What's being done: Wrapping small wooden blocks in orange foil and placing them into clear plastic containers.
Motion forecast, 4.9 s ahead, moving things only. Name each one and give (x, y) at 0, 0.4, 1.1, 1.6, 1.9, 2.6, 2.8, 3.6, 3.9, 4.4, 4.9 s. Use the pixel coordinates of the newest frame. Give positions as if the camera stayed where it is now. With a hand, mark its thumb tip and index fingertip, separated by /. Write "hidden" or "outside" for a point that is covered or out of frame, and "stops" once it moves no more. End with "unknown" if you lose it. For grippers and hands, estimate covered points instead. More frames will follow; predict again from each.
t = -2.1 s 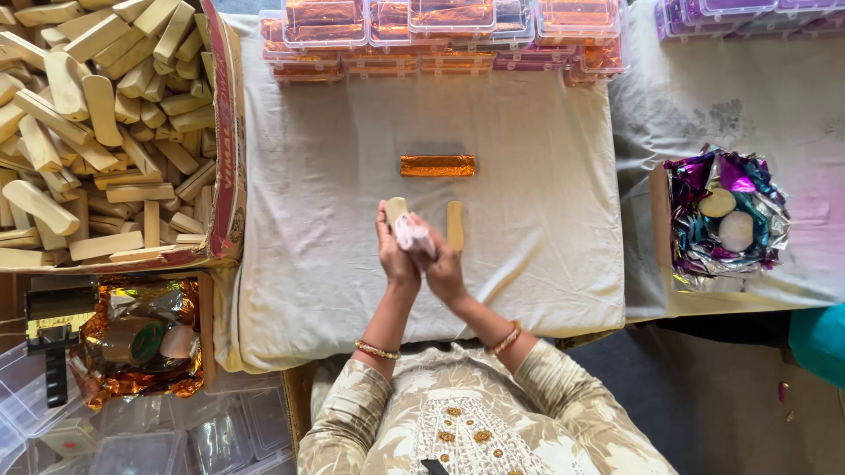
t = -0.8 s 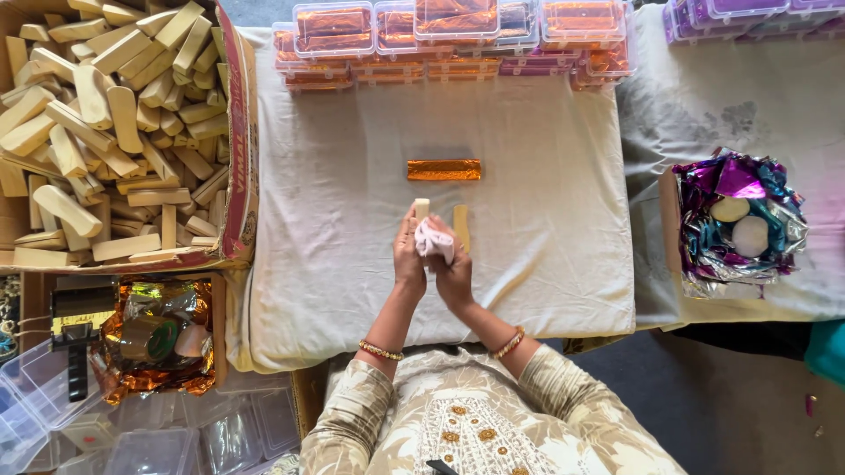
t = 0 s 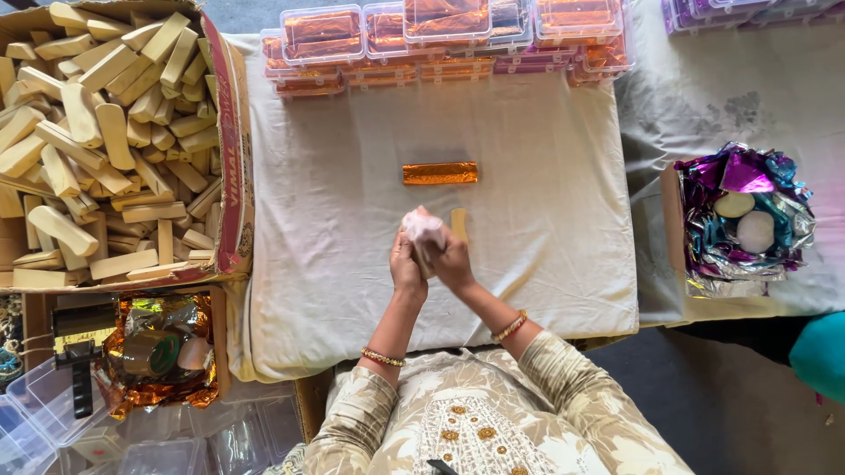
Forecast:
pale wooden block: (422, 259) (401, 230) (398, 238) (419, 250) (396, 235) (407, 224) (386, 231) (442, 241) (458, 239) stops
pale pink cloth: (424, 228) (425, 247) (419, 256) (423, 215) (416, 269) (420, 242) (407, 280) (413, 242) stops
left hand: (402, 234)/(409, 218) (388, 228)/(388, 209) (379, 228)/(378, 207) (404, 229)/(408, 211) (377, 223)/(376, 205) (417, 233)/(396, 212) (386, 231)/(369, 219) (444, 252)/(436, 231) (453, 249)/(446, 226) (448, 248)/(442, 224) (455, 234)/(462, 212)
right hand: (420, 241)/(422, 214) (422, 254)/(419, 255) (423, 262)/(421, 255) (431, 222)/(424, 224) (420, 270)/(414, 270) (431, 254)/(429, 241) (421, 288)/(415, 269) (446, 255)/(448, 240) (460, 247)/(466, 237) (450, 257)/(470, 228) (447, 266)/(459, 234)

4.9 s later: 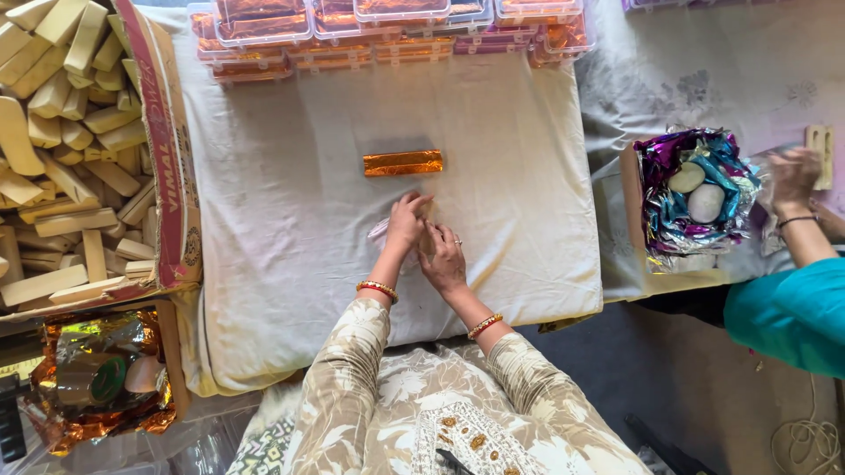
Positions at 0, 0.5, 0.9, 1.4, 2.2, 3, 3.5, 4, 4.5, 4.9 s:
pale wooden block: (425, 230) (431, 227) (431, 234) (430, 224) (429, 223) (428, 219) (427, 203) stops
pale wooden block: (434, 226) (438, 224) (439, 227) (435, 217) (432, 212) (430, 204) (429, 205) hidden hidden hidden
left hand: (424, 219)/(430, 195) (422, 219)/(421, 200) (411, 238)/(423, 208) (411, 225)/(417, 202) (408, 232)/(409, 203) (404, 228)/(405, 204) (407, 205)/(402, 198) (414, 213)/(401, 188) (408, 218)/(409, 194) (408, 216)/(408, 193)
right hand: (418, 253)/(429, 220) (441, 250)/(435, 224) (450, 247)/(434, 223) (445, 235)/(445, 207) (450, 230)/(448, 202) (449, 220)/(450, 196) (443, 203)/(446, 189) (444, 212)/(445, 183) (448, 208)/(440, 189) (446, 210)/(440, 189)

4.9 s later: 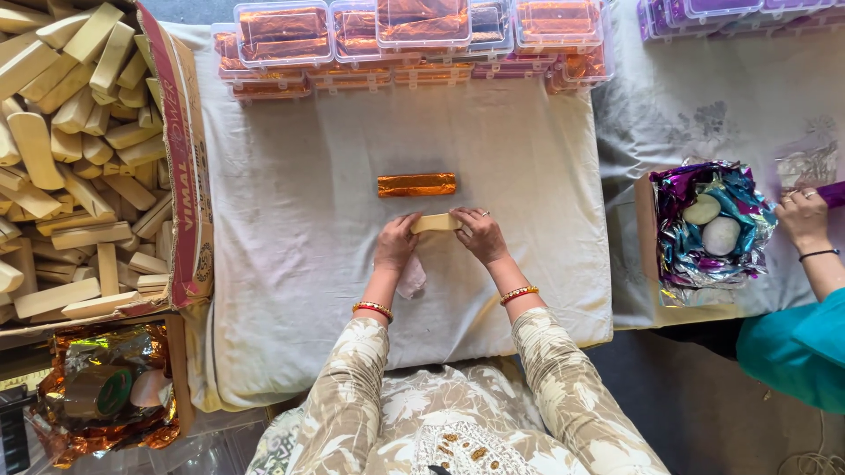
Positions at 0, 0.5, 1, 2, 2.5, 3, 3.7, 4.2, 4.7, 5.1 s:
pale pink cloth: (411, 276) (411, 276) (373, 288) (316, 275) stops
orange foil sheet: hidden hidden hidden hidden hidden hidden (133, 314) (309, 294) (411, 304) (453, 317)
left hand: (418, 235)/(419, 213) (417, 240)/(410, 203) (365, 284)/(352, 273) (277, 294)/(254, 292) (148, 344)/(139, 341) (161, 328)/(159, 333) (114, 319)/(113, 323) (285, 295)/(285, 292) (378, 291)/(375, 289) (424, 327)/(434, 314)
right hand: (456, 231)/(450, 210) (456, 235)/(455, 205) (508, 268)/(529, 246) (477, 274)/(484, 255) (456, 297)/(456, 275) (456, 296)/(455, 273) (456, 299)/(454, 277) (429, 293)/(431, 269) (431, 305)/(426, 290) (442, 315)/(441, 303)

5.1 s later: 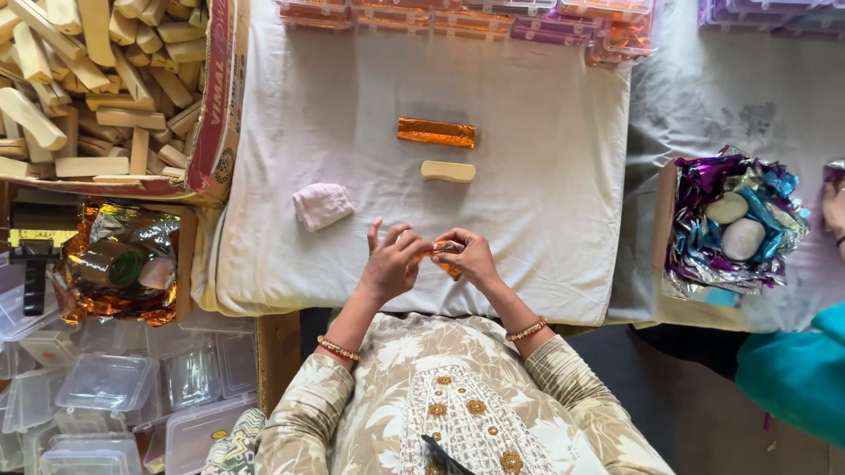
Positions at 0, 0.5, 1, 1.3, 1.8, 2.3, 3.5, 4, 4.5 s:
pale wooden block: (448, 172) (448, 172) (448, 172) (448, 172) (448, 172) (448, 172) (446, 169) (445, 163) (439, 190)
orange foil sheet: (446, 256) (444, 230) (432, 218) (428, 221) (435, 239) (437, 253) (430, 234) (433, 224) (436, 190)
left hand: (415, 257)/(427, 243) (439, 257)/(447, 241) (429, 241)/(431, 236) (432, 245)/(438, 225) (431, 280)/(436, 261) (433, 266)/(445, 228) (428, 290)/(451, 248) (432, 272)/(456, 231) (438, 233)/(447, 206)
right hand: (436, 255)/(438, 244) (455, 215)/(450, 212) (454, 190)/(450, 186) (446, 193)/(443, 191) (441, 243)/(435, 226) (440, 281)/(433, 226) (457, 180)/(448, 154) (452, 177)/(451, 148) (441, 204)/(442, 172)

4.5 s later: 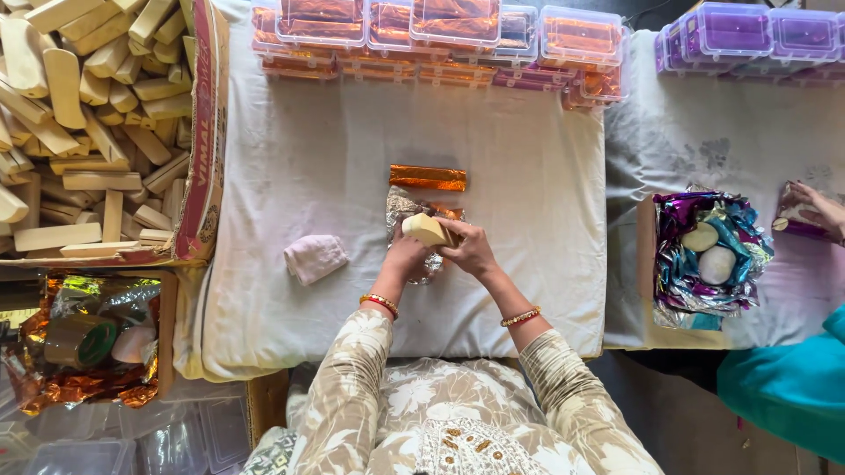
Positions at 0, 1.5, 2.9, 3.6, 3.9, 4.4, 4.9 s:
pale wooden block: (425, 230) (426, 258) stops
left hand: (427, 272)/(434, 244) (415, 270)/(415, 258) (413, 268)/(414, 261) (412, 266)/(412, 262) (412, 265)/(412, 262) (412, 256)/(410, 248) (419, 264)/(417, 250)
right hand: (435, 247)/(435, 216) (433, 290)/(431, 248) (432, 271)/(438, 263) (432, 269)/(436, 265) (433, 268)/(436, 264) (432, 261)/(437, 254) (429, 265)/(429, 249)

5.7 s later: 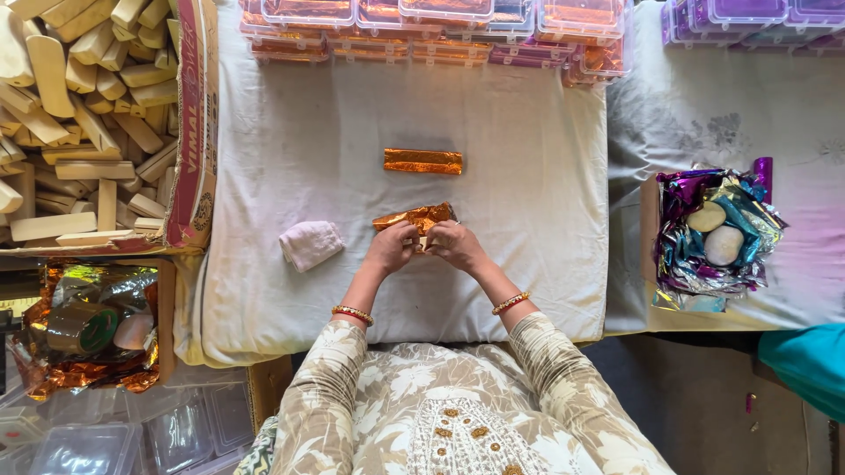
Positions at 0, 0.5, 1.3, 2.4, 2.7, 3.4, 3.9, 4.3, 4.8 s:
left hand: (416, 245)/(414, 239) (420, 241)/(413, 232) (398, 244)/(398, 236) (427, 252)/(428, 238) (428, 253)/(430, 237) (427, 250)/(429, 237) (428, 248)/(429, 234) (427, 249)/(429, 237) (419, 250)/(427, 237)
right hand: (427, 252)/(431, 242) (426, 243)/(428, 239) (424, 244)/(425, 238) (451, 243)/(446, 234) (447, 246)/(441, 238) (443, 222)/(449, 207) (442, 212)/(440, 201) (442, 259)/(442, 209) (444, 248)/(447, 242)

